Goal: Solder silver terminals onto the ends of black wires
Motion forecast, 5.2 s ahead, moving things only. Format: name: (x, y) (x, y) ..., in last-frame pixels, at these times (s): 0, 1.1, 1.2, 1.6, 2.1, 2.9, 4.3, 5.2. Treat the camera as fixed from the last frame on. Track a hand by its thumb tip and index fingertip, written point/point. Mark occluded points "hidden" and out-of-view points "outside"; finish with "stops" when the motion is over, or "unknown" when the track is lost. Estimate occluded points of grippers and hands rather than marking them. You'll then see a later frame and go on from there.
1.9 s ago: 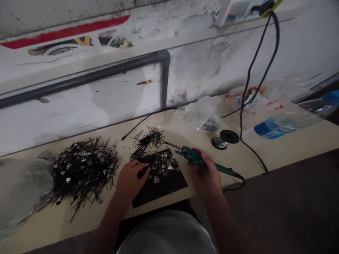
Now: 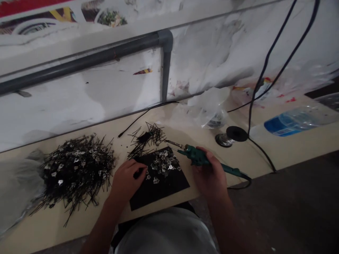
small silver terminal: (156, 181) (155, 181) (157, 181) (156, 180) (156, 180) (153, 188) stops
left hand: (144, 167)/(146, 168) (153, 181)/(152, 178) (153, 181)/(154, 181) (149, 185)/(148, 186) (149, 181)/(150, 181) (152, 188)/(152, 190) (153, 191)/(154, 191) (129, 172)/(130, 166)

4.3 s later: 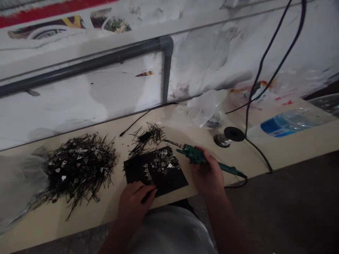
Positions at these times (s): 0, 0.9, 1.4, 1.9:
left hand: (153, 187)/(154, 187) (130, 169)/(130, 164) (129, 167)/(132, 168) (126, 164)/(128, 165)

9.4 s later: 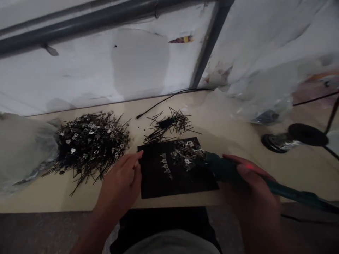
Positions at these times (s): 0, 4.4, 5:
green soldering iron: (238, 174) hidden (234, 220)
left hand: (137, 164)/(143, 153) (157, 179)/(159, 183) (157, 179)/(159, 183)

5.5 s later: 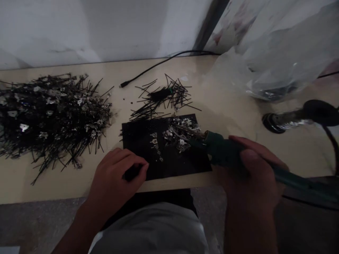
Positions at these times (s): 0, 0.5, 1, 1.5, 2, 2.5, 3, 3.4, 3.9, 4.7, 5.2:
green soldering iron: (241, 158) (245, 156) (232, 155) (250, 151) (255, 149) (256, 150) stops
left hand: (141, 162)/(145, 166) (140, 161)/(145, 166) (33, 138)/(38, 137) (139, 157)/(151, 149) (171, 154)/(172, 158) (167, 165)/(166, 162) (160, 158)/(159, 159) (165, 140)/(168, 136) (163, 149)/(160, 157) (162, 165)/(160, 165) (160, 143)/(158, 142)
right hand: (235, 146)/(232, 139) (238, 143)/(233, 139) (233, 147)/(231, 144) (254, 138)/(239, 134) (260, 137)/(245, 132) (260, 136)/(243, 132) (261, 136)/(241, 133) (261, 137)/(243, 132) (261, 138)/(250, 136) (261, 138)/(247, 135) (265, 138)/(248, 134)

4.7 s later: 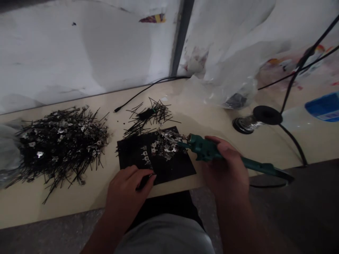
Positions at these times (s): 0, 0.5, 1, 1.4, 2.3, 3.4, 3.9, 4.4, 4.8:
small silver terminal: hidden hidden (139, 165) (140, 174) (157, 181) (153, 181) stops
left hand: (151, 173)/(151, 174) (149, 156)/(148, 155) (133, 165)/(136, 169) (139, 175)/(138, 173) (154, 178)/(155, 179) (126, 147)/(128, 148) (125, 144)/(128, 144) (126, 147)/(126, 147) (126, 142)/(128, 141)

